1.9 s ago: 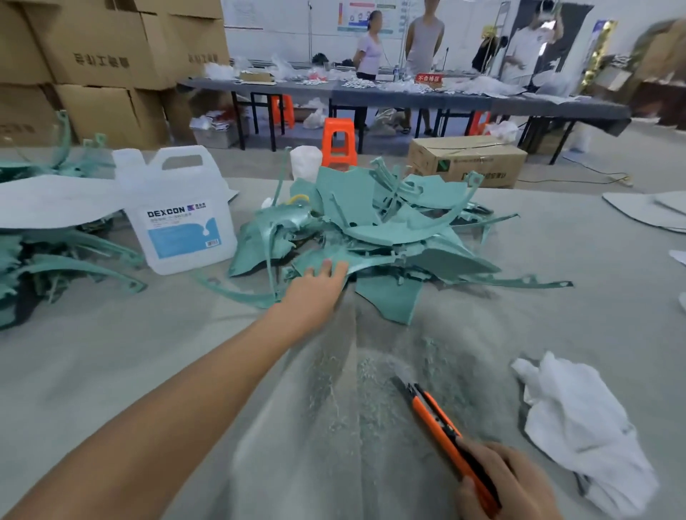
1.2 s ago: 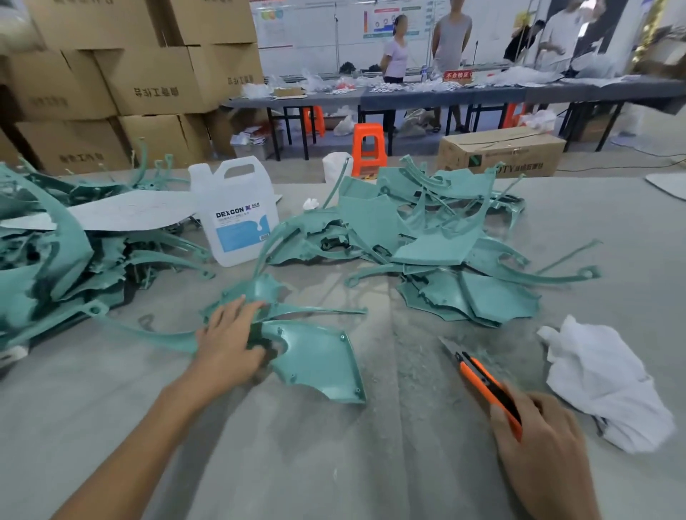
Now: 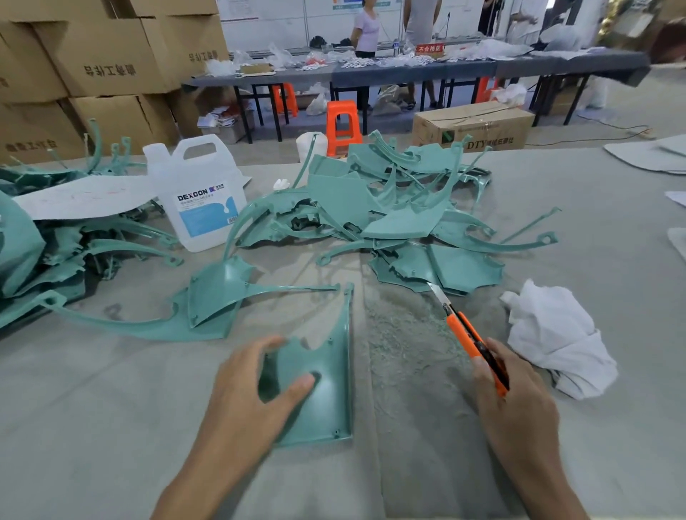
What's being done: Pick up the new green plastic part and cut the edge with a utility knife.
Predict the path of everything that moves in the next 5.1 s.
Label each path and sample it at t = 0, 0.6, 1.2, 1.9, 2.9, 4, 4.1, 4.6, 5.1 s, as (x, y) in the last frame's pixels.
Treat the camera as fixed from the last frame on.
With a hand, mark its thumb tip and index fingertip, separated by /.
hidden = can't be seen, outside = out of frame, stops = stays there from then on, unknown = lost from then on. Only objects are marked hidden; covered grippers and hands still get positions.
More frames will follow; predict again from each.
orange utility knife: (472, 341) (443, 366) (376, 385) (415, 299) (358, 377) (406, 328) (370, 347) (395, 315) (335, 329)
green plastic part with curved arm: (316, 386) (309, 349) (314, 353) (320, 349) (306, 367) (310, 362) (309, 363) (305, 362) (286, 339)
left hand: (319, 385)/(287, 331) (315, 368)/(301, 332) (303, 385)/(301, 335) (305, 387)/(301, 337) (298, 388)/(296, 343) (300, 390)/(299, 343) (297, 389)/(299, 343) (299, 388)/(299, 341) (279, 377)/(283, 384)
right hand: (479, 366)/(487, 344) (448, 377)/(455, 372) (391, 414)/(388, 397) (410, 302)/(427, 321) (370, 401)/(368, 393) (408, 339)/(415, 357) (375, 368)/(377, 377) (391, 322)/(401, 322) (339, 347)/(343, 351)

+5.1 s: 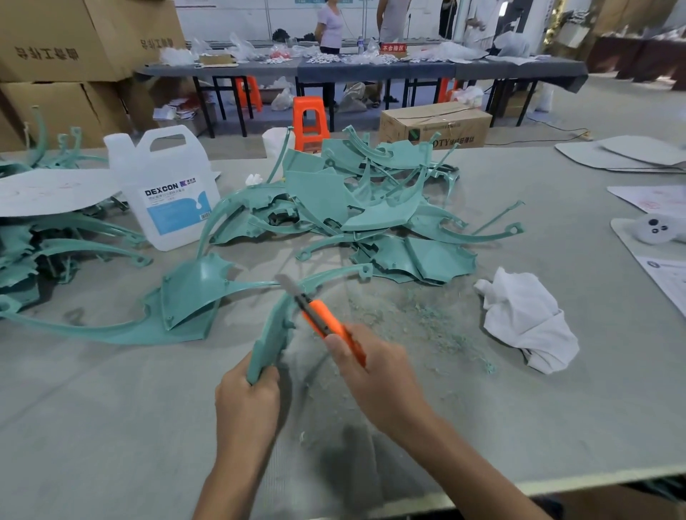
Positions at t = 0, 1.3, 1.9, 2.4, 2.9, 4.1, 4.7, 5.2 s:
orange utility knife: (325, 322) (387, 295) (428, 288) (427, 298) (369, 361) (363, 314) (389, 316) (377, 328)
green plastic part with curved arm: (273, 335) (277, 332) (266, 341) (265, 395) (270, 383) (269, 377) (172, 416) (181, 387)
left hand: (267, 374)/(273, 380) (263, 373)/(259, 368) (259, 384)/(263, 393) (269, 409)/(218, 379) (325, 378)/(276, 337) (317, 379)/(280, 344) (273, 395)/(249, 341) (328, 318)/(321, 331)
right hand: (330, 339)/(333, 343) (391, 306)/(391, 318) (430, 289)/(439, 300) (438, 312)/(430, 327) (378, 382)/(371, 354) (360, 331)/(359, 310) (394, 334)/(385, 324) (385, 342)/(380, 333)

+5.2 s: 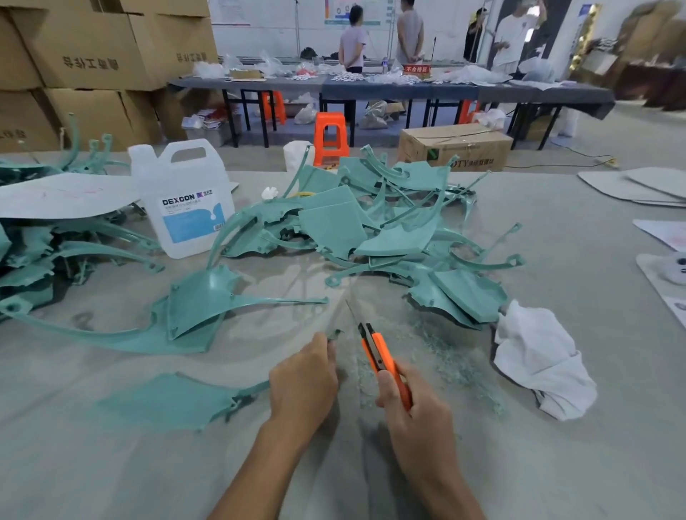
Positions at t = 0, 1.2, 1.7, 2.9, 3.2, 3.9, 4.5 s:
orange utility knife: (381, 357) (363, 359) (366, 354) (387, 385) (383, 377) (381, 394) (414, 388)
green plastic part with curved arm: (177, 402) (163, 381) (172, 397) (308, 368) stops
left hand: (332, 341)/(323, 353) (324, 337)/(316, 355) (325, 337)/(317, 355) (336, 398)/(303, 376) (336, 397)/(303, 376) (334, 408)/(300, 384) (335, 404)/(299, 382)
right hand: (388, 374)/(383, 362) (371, 371)/(369, 369) (373, 366)/(370, 375) (395, 400)/(404, 396) (380, 394)/(399, 400) (387, 409)/(396, 401) (424, 401)/(429, 403)

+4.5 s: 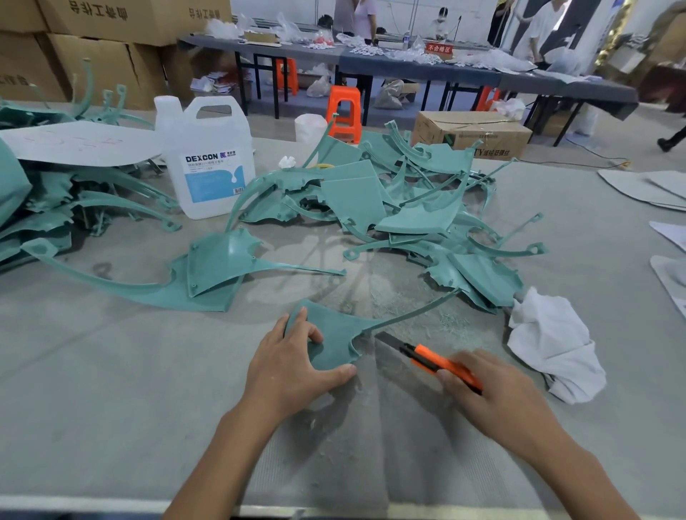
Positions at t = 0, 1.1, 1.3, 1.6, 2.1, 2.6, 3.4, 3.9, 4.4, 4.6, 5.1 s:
orange utility knife: (432, 360) (484, 385) (484, 385) (480, 379) (427, 410) (416, 399) (430, 369) (428, 381) (415, 366) (452, 348) (403, 360)
green plastic part with curved arm: (329, 335) (330, 333) (330, 334) (330, 343) (329, 353) (327, 350) (335, 352) (344, 336) (341, 332) (346, 333) (340, 332)
left hand: (354, 370)/(318, 347) (355, 369)/(319, 346) (355, 367)/(319, 347) (358, 378)/(318, 318) (342, 388)/(316, 334) (342, 384)/(317, 332) (352, 406)/(320, 327) (309, 369)/(325, 329) (306, 362)/(326, 326) stops
right hand: (441, 374)/(445, 375) (444, 307)/(446, 324) (493, 309)/(482, 348) (484, 403)/(483, 383) (434, 443)/(428, 411) (428, 423)/(427, 419) (434, 394)/(441, 397) (437, 413)/(432, 388) (421, 392)/(417, 370) (450, 371)/(448, 357) (417, 381)/(414, 363)

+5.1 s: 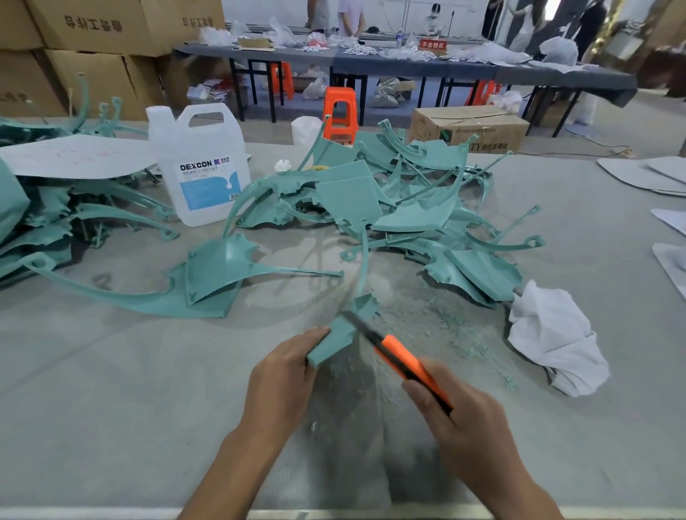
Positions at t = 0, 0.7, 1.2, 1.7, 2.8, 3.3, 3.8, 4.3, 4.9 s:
orange utility knife: (401, 359) (458, 335) (444, 345) (424, 358) (442, 339) (431, 347) (371, 357) (354, 360) (345, 317)
green plastic part with curved arm: (339, 333) (341, 240) (321, 352) (323, 316) (325, 307) (334, 315) (325, 310) (319, 308) (319, 311)
left hand: (311, 364)/(326, 328) (292, 267)/(284, 242) (307, 291)/(302, 307) (308, 275)/(298, 303) (316, 242)/(288, 265) (318, 310)/(328, 269) (324, 295)/(320, 280) (316, 283)/(326, 258) (308, 318)/(303, 303)
right hand: (415, 379)/(412, 361) (459, 359)/(454, 356) (448, 363)/(446, 362) (436, 374)/(437, 380) (450, 359)/(450, 376) (431, 363)/(424, 359) (373, 373)/(368, 374) (353, 370)/(346, 369) (340, 336)/(342, 291)

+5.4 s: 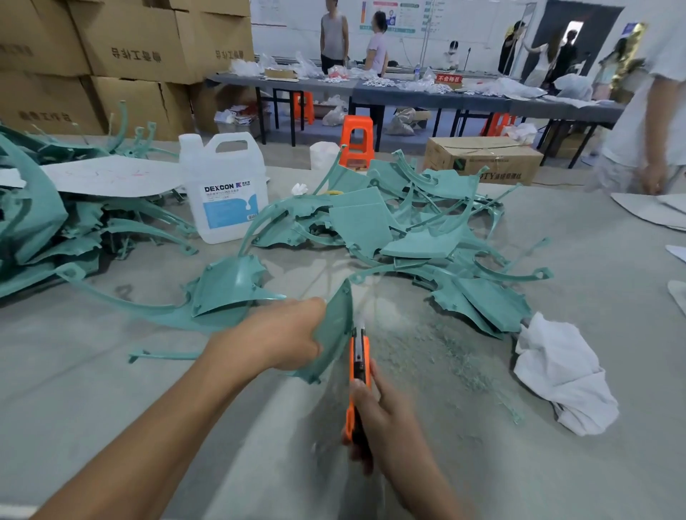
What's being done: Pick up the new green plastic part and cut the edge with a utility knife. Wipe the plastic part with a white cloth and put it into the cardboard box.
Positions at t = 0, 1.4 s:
orange utility knife: (358, 372) (449, 383)
green plastic part with curved arm: (332, 330) (317, 375)
white cloth: (564, 371) (539, 348)
left hand: (314, 338)/(306, 329) (262, 362)/(266, 350)
right hand: (356, 382)/(354, 348) (528, 371)/(540, 347)

